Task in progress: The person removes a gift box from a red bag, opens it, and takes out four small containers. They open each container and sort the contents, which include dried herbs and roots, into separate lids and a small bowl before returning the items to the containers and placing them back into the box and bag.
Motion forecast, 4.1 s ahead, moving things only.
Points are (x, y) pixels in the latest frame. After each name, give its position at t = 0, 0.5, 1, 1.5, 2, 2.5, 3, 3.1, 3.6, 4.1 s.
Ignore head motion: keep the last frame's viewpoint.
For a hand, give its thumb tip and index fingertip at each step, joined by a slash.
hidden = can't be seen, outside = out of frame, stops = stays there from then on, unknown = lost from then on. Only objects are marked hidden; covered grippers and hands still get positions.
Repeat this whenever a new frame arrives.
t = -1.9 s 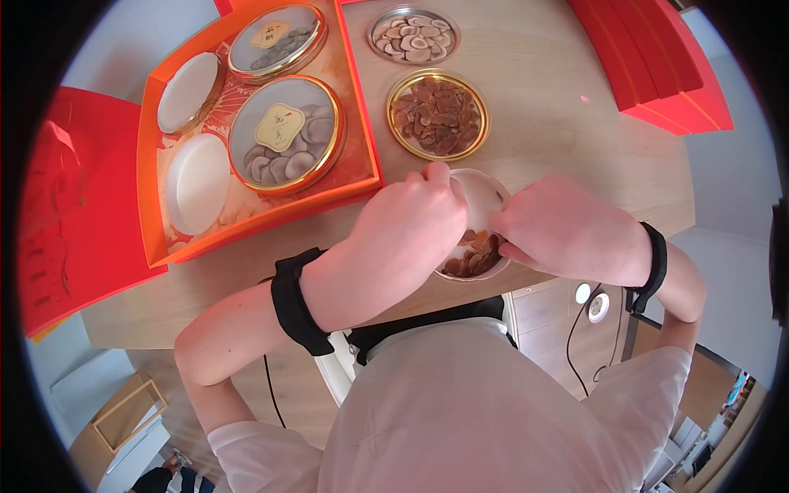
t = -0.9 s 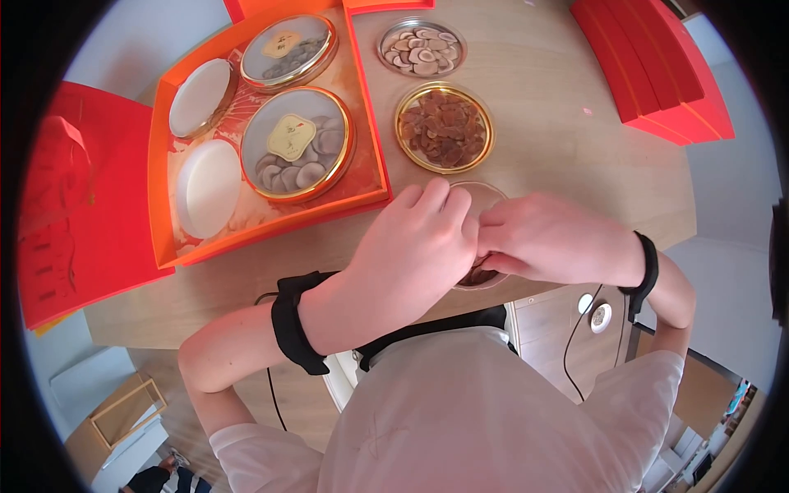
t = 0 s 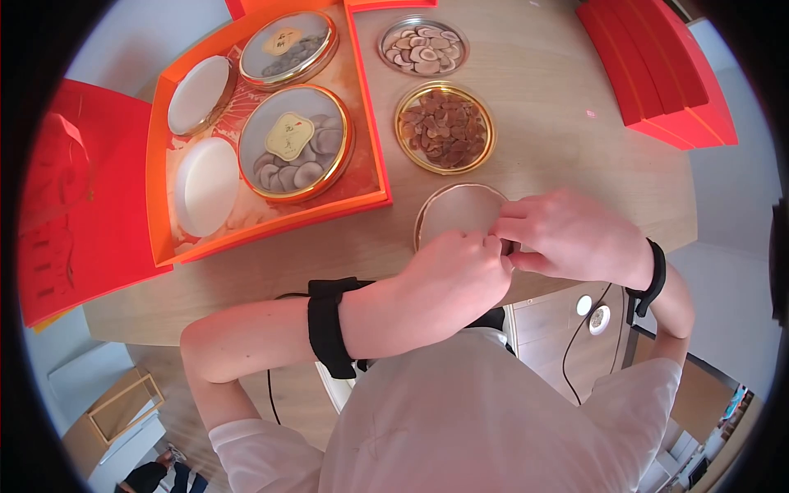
round container with white paper liner: (466, 233) (466, 236) (469, 237) (472, 241) (474, 245) (472, 247) (475, 248) (472, 258) stops
bunch of reddish-brown root slices: hidden hidden (497, 263) (481, 275) (489, 276) (498, 277) (474, 287) (467, 290) stops
left hand: (458, 282)/(476, 264) (457, 290)/(461, 280) (459, 279)/(462, 267) (451, 244)/(454, 233) (442, 279)/(440, 268) (434, 290)/(445, 284) (460, 272)/(459, 262) (460, 220)/(459, 210) (409, 240)/(425, 226) (407, 248)/(424, 236)
right hand: (521, 261)/(511, 242) (515, 269)/(506, 249) (515, 269)/(506, 245) (495, 280)/(504, 255) (488, 288)/(496, 271) (491, 149)/(497, 133) (496, 296)/(503, 274) (493, 298)/(502, 276) (486, 292)/(484, 272) (490, 287)/(497, 277)

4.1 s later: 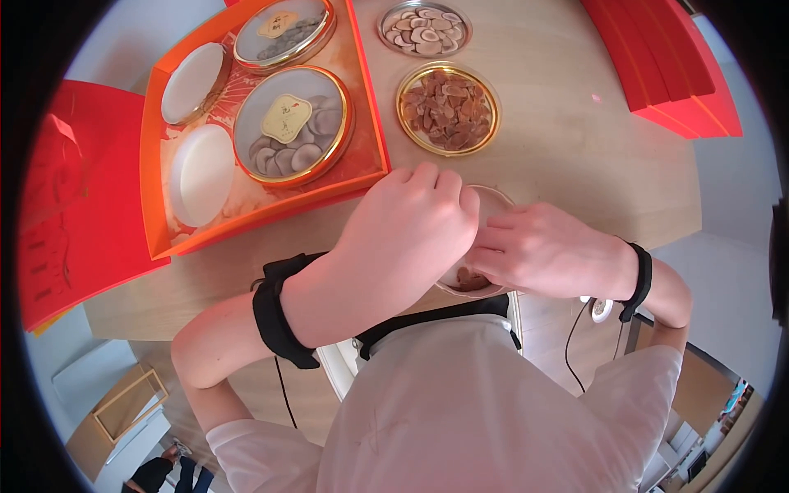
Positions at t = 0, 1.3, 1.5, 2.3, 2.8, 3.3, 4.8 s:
round container with white paper liner: (475, 240) (474, 233) (473, 235) (479, 240) (483, 236) (494, 249) (482, 231)
left hand: (411, 232)/(428, 219) (477, 284)/(472, 281) (480, 287)/(473, 283) (470, 158)/(468, 144) (440, 213)/(448, 197) (439, 224)/(448, 211) (446, 224)/(452, 197)
right hand: (496, 272)/(504, 262) (522, 227)/(501, 212) (526, 230)/(509, 216) (523, 224)/(503, 210) (518, 202)/(512, 190) (519, 208)/(514, 206) (518, 225)/(506, 200)

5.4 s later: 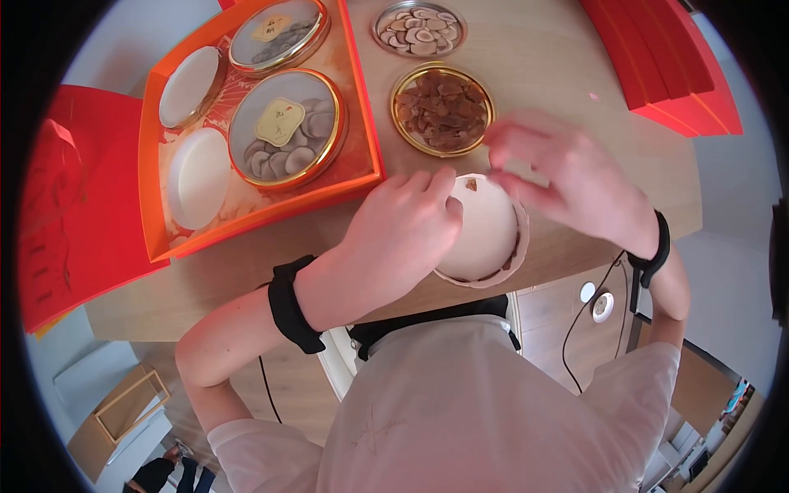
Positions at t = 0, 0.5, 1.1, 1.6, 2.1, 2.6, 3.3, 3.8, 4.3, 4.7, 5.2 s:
round container with white paper liner: (477, 230) (478, 231) (479, 236) (483, 228) (480, 259) (178, 143) (212, 162) (213, 164) (211, 165) (192, 179) (192, 179)
round container of green dried herb balls: (280, 39) (280, 39) (280, 39) (280, 39) (280, 39) (280, 39) (280, 39) (279, 43) (265, 30) (242, 90) (421, 65)
clear gold-rimmed lid with yellow label: (275, 30) (275, 30) (275, 30) (275, 30) (275, 30) (275, 30) (275, 30) (276, 32) (260, 16) (245, 44) outside
left hand: (426, 227)/(428, 213) (417, 225)/(423, 206) (444, 167)/(454, 145) (490, 294)/(518, 195) (457, 312)/(519, 238) (185, 191)/(120, 120) (239, 193)/(174, 131) (229, 183)/(177, 131) (228, 179)/(176, 132) (253, 182)/(150, 58) (331, 88)/(351, 6)
right hand: (504, 182)/(509, 167) (505, 192)/(486, 180) (501, 194)/(498, 186) (501, 110)/(502, 100) (499, 112)/(500, 100) (453, 105)/(453, 88) (259, 60)/(259, 14) (249, 101)/(267, 12) (235, 67)/outside (265, 138)/(211, 44) outside

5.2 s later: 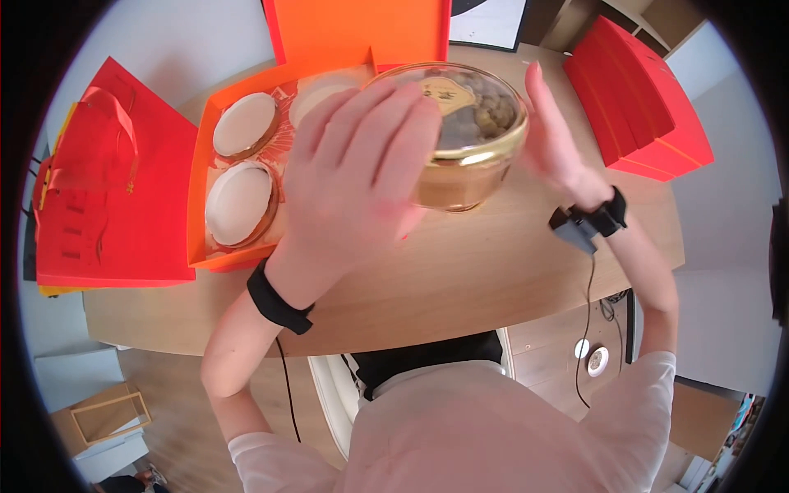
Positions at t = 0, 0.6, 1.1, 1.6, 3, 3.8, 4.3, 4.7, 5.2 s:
round container of green dried herb balls: (451, 143) (489, 155) (492, 203) (503, 208) (495, 175) (501, 174) (508, 189) (505, 190) (503, 176)
clear gold-rimmed lid with yellow label: (444, 101) (486, 143) (487, 198) (501, 203) (495, 171) (500, 169) (506, 178) (504, 182) (503, 169)
left hand: (397, 150)/(424, 107) (494, 237)/(520, 153) (490, 257)/(531, 171) (504, 255)/(542, 185) (507, 206)/(524, 149) (524, 202)/(517, 134) (508, 228)/(553, 167) (504, 231)/(541, 165) (502, 211)/(501, 134)
right hand: (526, 60)/(454, 72) (533, 108)/(470, 106) (520, 133)/(464, 137) (521, 147)/(473, 147) (532, 151)/(497, 137) (539, 156)/(508, 147) (541, 157)/(503, 144) (531, 153)/(497, 142) (534, 140)/(490, 130)

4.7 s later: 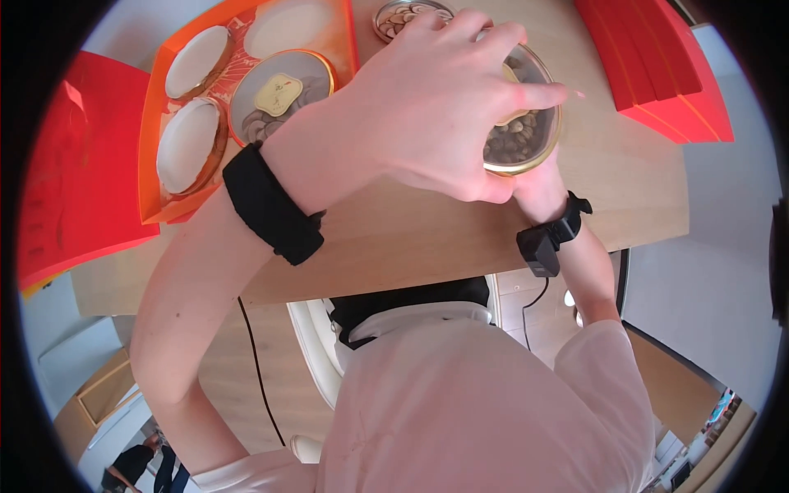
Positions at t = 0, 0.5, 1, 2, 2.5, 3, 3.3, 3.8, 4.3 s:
round container of green dried herb balls: (499, 113) (497, 97) (493, 97) (475, 116) (471, 128) (478, 118) (497, 115) stops
clear gold-rimmed lid with yellow label: (498, 104) (497, 89) (491, 92) (477, 112) (470, 125) (474, 109) (494, 105) stops
left hand: (495, 163)/(547, 84) (493, 138)/(495, 46) (474, 143)/(494, 41) (486, 164)/(472, 44) (481, 165)/(474, 59) (530, 125)/(491, 51) (552, 109)/(532, 70) (569, 76)/(527, 77) (575, 79)/(527, 69)
right hand: (534, 76)/(490, 54) (539, 60)/(481, 42) (541, 64)/(493, 43) (533, 71)/(479, 51) (522, 77)/(470, 70) (534, 71)/(475, 53) (553, 85)/(481, 61) (550, 94)/(481, 83) (553, 79)/(471, 68)

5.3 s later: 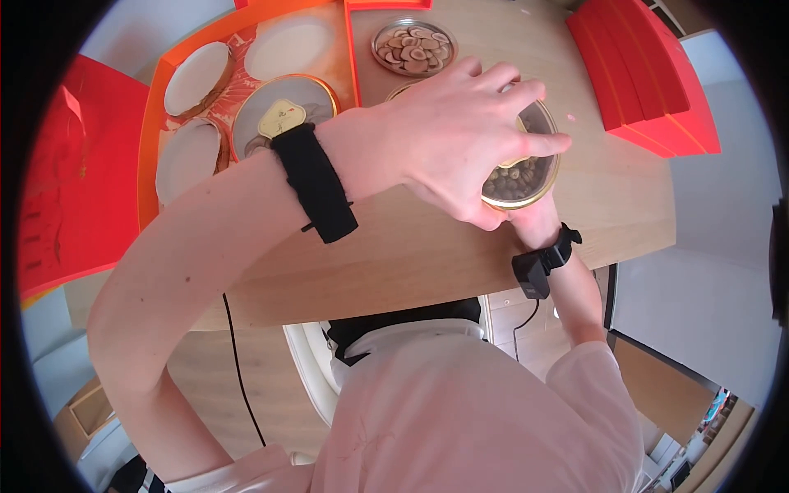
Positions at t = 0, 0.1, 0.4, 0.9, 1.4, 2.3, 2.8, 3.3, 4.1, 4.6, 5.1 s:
round container of green dried herb balls: (503, 155) (499, 153) (504, 153) (506, 154) (533, 127) (555, 152) (550, 179) (476, 218) (457, 213) stops
clear gold-rimmed lid with yellow label: (503, 149) (499, 148) (504, 147) (505, 148) (531, 120) (509, 118) (451, 128) (479, 137) (527, 113) (501, 102) (501, 102)
left hand: (489, 198)/(555, 142) (489, 197)/(554, 140) (496, 196)/(557, 135) (504, 201)/(556, 140) (546, 172)/(559, 97) outside/(579, 43) (416, 69)/(446, 79) (467, 111)/(449, 86) (465, 211)/(479, 158) (429, 273)/(447, 264) (417, 250)/(444, 232)

